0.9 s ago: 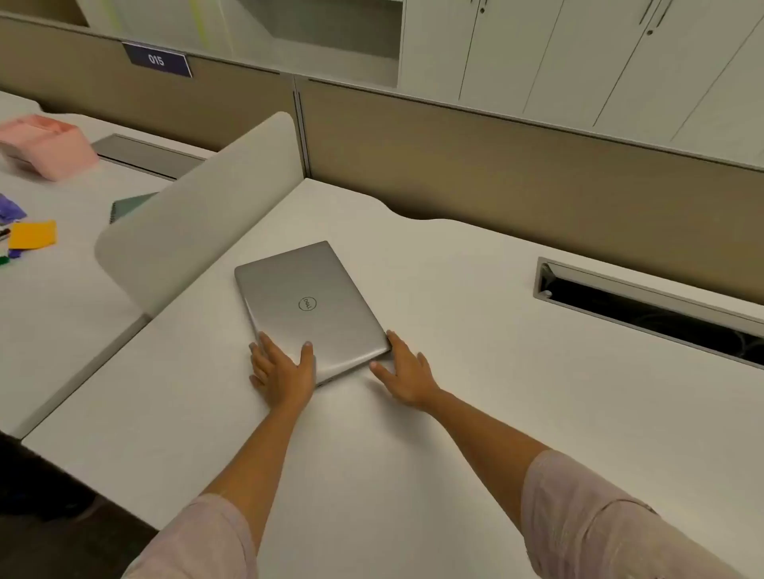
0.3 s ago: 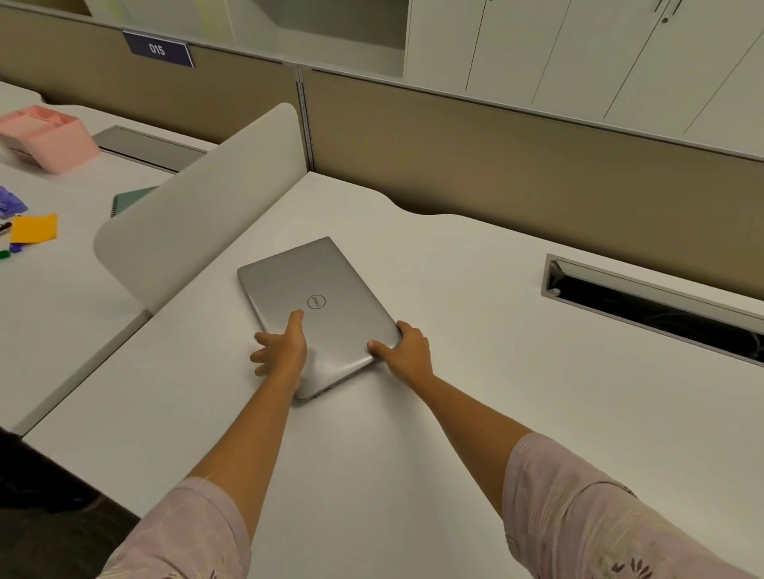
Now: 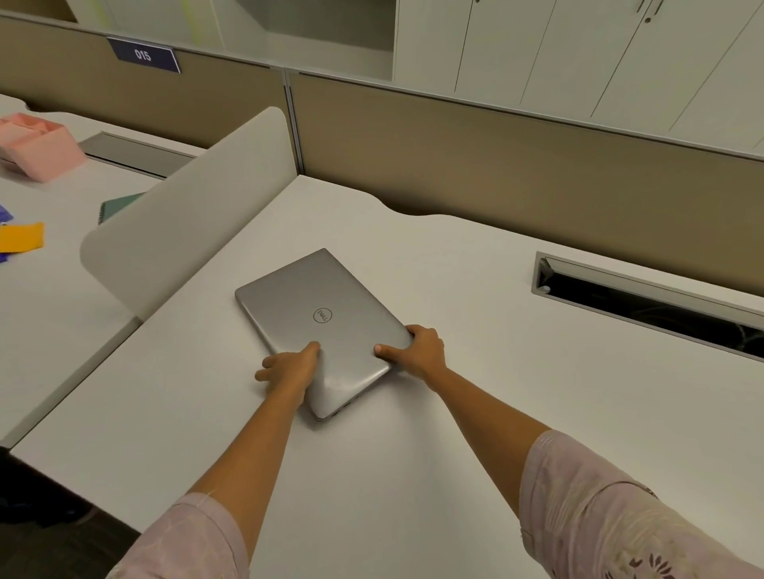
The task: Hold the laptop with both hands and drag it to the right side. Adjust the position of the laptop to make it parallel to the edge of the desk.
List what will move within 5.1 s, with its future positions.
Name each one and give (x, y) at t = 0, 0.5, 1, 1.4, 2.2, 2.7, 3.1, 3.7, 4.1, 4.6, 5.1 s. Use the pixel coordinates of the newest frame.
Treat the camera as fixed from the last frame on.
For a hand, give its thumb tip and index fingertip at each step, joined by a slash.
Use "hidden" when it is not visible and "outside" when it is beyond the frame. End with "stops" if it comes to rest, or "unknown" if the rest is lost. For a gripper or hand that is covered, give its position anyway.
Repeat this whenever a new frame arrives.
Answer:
silver Dell laptop: (322, 318) (367, 341) (440, 372) (502, 400) (528, 415) (529, 418) (524, 426) (501, 416) (501, 414) (493, 409) (492, 408)
left hand: (319, 348)/(283, 368) (367, 368)/(335, 396) (446, 410)/(414, 443) (503, 440)/(462, 461) (541, 461)/(483, 411) (608, 550)/(546, 437) (553, 570)/(538, 457) (471, 532)/(499, 439) (472, 530)/(499, 439) (468, 530)/(468, 415) (470, 526)/(394, 436)
right hand: (370, 348)/(396, 343) (428, 340)/(452, 356) (509, 379)/(530, 395) (577, 421)/(595, 441) (612, 464)/(621, 434) (603, 469)/(614, 446) (597, 494)/(608, 493) (544, 508)/(550, 508) (550, 416)/(559, 382) (524, 371)/(547, 340) (528, 371)/(552, 342)

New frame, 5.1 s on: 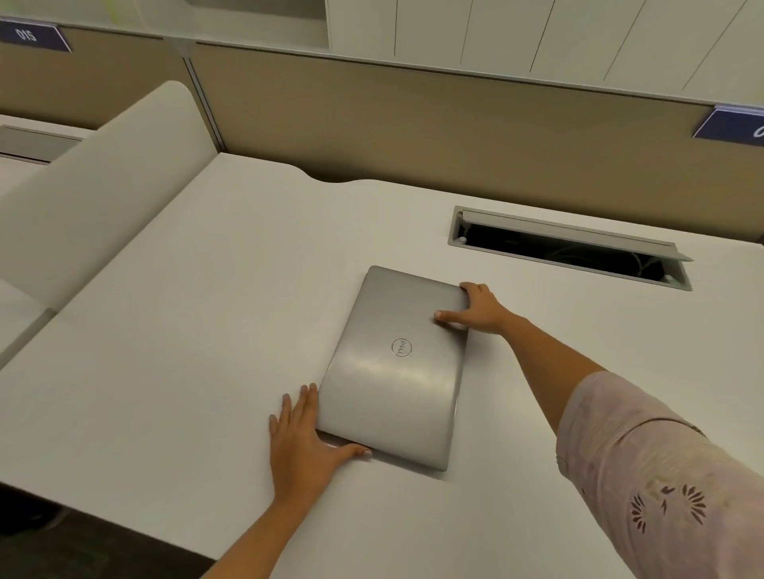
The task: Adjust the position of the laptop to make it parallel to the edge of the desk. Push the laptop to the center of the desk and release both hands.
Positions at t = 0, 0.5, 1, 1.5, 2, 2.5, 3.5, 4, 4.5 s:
silver Dell laptop: (401, 350) (439, 354) (480, 371) (482, 374) (478, 371) (464, 368) (463, 357) (465, 339) (466, 337)
left hand: (375, 451)/(310, 386) (369, 428)/(362, 351) (378, 398)/(403, 338) (464, 471)/(434, 380) (436, 450)/(414, 395) (405, 423)/(412, 355) (389, 398)/(390, 363) (393, 374)/(393, 341) (397, 373)/(395, 338)
right hand: (435, 313)/(462, 286) (505, 315)/(536, 326) (574, 379)/(600, 398) (525, 440)/(532, 375) (510, 441)/(524, 381) (484, 439)/(506, 402) (490, 423)/(485, 392) (488, 398)/(485, 368) (487, 399)/(487, 366)

